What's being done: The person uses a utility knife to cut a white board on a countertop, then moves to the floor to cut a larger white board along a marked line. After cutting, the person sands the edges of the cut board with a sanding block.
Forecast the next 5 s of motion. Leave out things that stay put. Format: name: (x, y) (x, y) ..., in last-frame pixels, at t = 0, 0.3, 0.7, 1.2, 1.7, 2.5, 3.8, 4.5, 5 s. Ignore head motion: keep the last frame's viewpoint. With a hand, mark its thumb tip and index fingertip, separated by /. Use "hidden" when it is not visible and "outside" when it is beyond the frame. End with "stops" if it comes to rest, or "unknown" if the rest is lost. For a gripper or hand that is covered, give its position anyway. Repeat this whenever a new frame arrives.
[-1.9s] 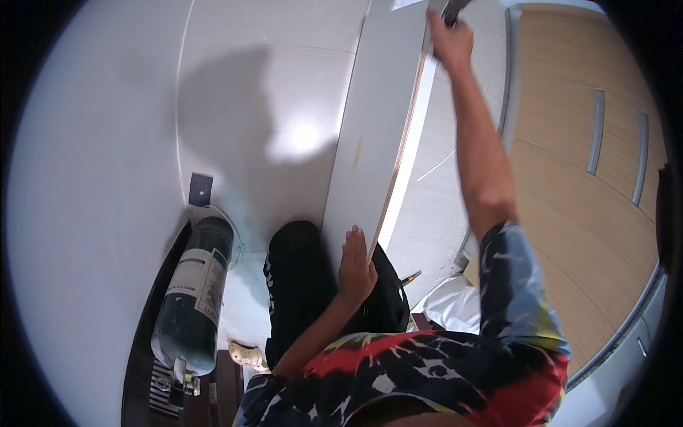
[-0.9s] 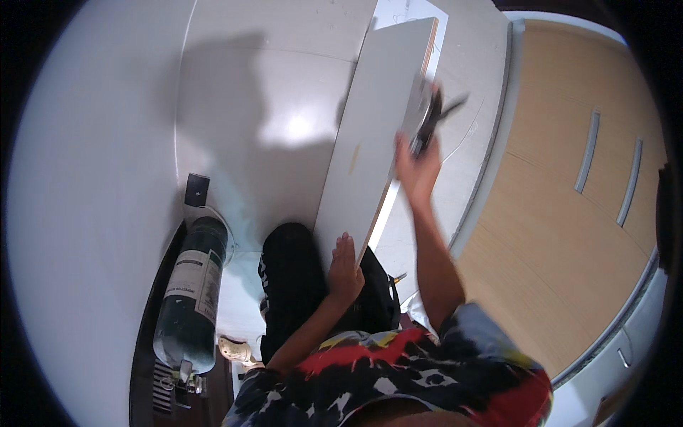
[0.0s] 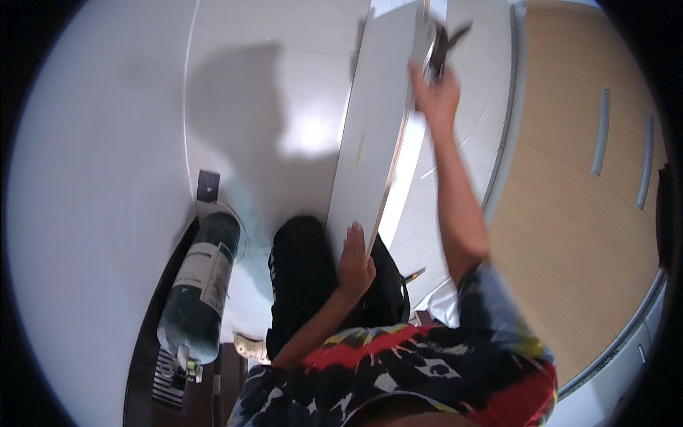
white laminated plywood board: (376, 117) (369, 122) (368, 126) (361, 149) (360, 167) (358, 166) (346, 155) (313, 129) (321, 128)
metal hand plane: (433, 51) (424, 65) (418, 84) (354, 252) (393, 154) (357, 263) (431, 262) (395, 280) (405, 292)
left hand: (365, 254)/(358, 227) (361, 251)/(355, 224) (368, 254)/(352, 224) (327, 233)/(346, 221) (328, 244)/(347, 230) (401, 110)/(383, 79) (324, 164)/(308, 137) outside (339, 5)/outside
right hand: (408, 63)/(427, 73) (400, 81)/(418, 85) (393, 101)/(410, 101) (345, 265)/(366, 245) (369, 178)/(392, 168) (342, 279)/(368, 263) (422, 261)/(421, 261) (390, 277)/(389, 288) (399, 284)/(395, 292)

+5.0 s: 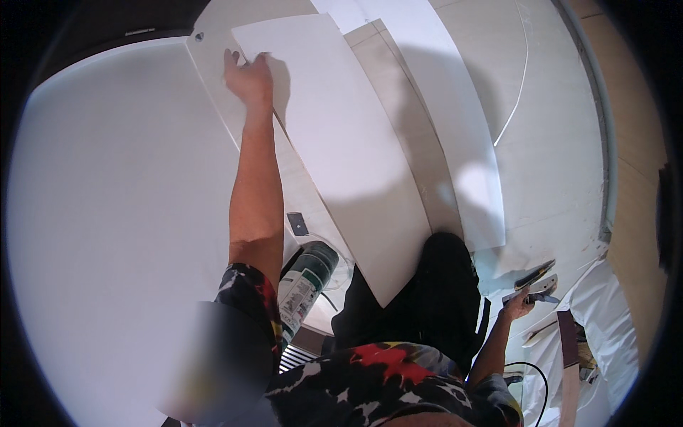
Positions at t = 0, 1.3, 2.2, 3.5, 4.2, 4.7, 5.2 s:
white laminated plywood board: (341, 147) (381, 107) (402, 104) (401, 105) (398, 104) (396, 105) (373, 117)
metal hand plane: (536, 292) outside (350, 16) (361, 35) (360, 18) (378, 63) (530, 227)
left hand: (260, 52)/(239, 47) (396, 163)/(369, 129) (421, 168)/(397, 135) (420, 174)/(396, 138) (414, 175)/(391, 135) (419, 171)/(384, 133) (368, 133)/(329, 106)
right hand: (528, 284)/(527, 293) (346, 9)/(365, 8) (348, 42)/(378, 20) (362, 70)/(391, 39) (360, 55)/(390, 32) (378, 101)/(408, 68) (517, 230)/(534, 226)

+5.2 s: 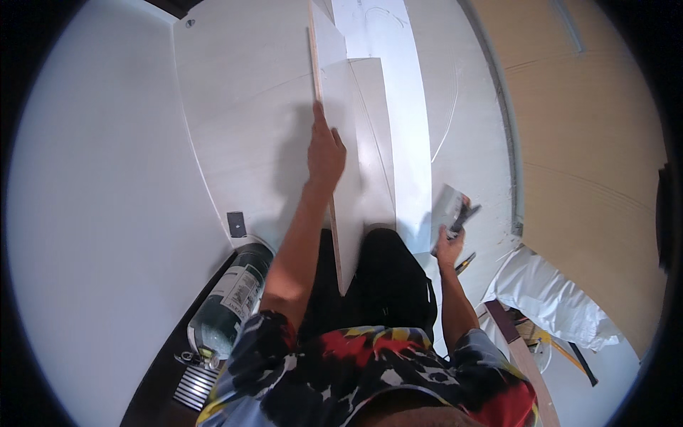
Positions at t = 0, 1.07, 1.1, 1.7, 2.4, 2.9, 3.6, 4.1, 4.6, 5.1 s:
white laminated plywood board: (340, 120) (336, 171) (336, 171) (336, 171) (335, 158) (356, 146) (369, 130) (367, 128) stops
metal hand plane: (454, 219) (452, 291) (457, 291) (457, 288) stops
dark sanding block: (236, 224) (236, 224) (236, 224) (242, 213) (350, 260) (354, 207) (357, 170) (350, 50) (349, 24) (355, 13)
left hand: (335, 130)/(312, 103) (294, 219)/(283, 209) (280, 215)/(269, 208) (243, 211)/(238, 219) (346, 270)/(347, 253) (371, 248)/(354, 224) (372, 258)/(363, 232) (376, 267)/(364, 241) (372, 266)/(361, 242) (370, 264)/(358, 239)
right hand: (442, 225)/(455, 223) (450, 289)/(450, 294) (450, 291)/(451, 296) (444, 240)/(444, 233) (349, 249)/(351, 229) (343, 201)/(370, 184) (353, 174)/(381, 155) (344, 51)/(369, 49) (338, 24)/(359, 27) (345, 10)/(363, 14)

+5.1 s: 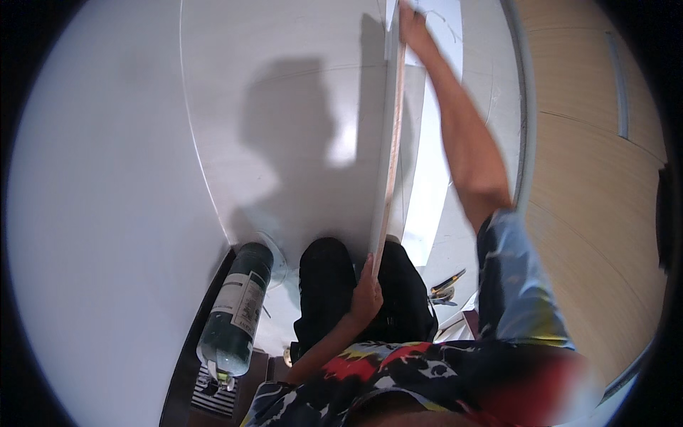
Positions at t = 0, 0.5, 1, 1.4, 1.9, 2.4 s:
white laminated plywood board: (390, 133) (382, 133) (388, 148) (370, 166) (356, 160) (344, 184)
dark sanding block: (414, 16) (417, 47) (419, 90) (378, 254) (426, 316) (464, 337)
left hand: (376, 280)/(367, 257) (373, 278)/(365, 255) (384, 275)/(372, 252) (350, 255)/(371, 239) (360, 238)/(356, 225) (334, 256)/(331, 240)
right hand: (399, 7)/(411, 13) outside/(410, 2) (398, 72)/(413, 76) (363, 241)/(391, 219) (417, 300)/(434, 283) (403, 317)/(437, 301)

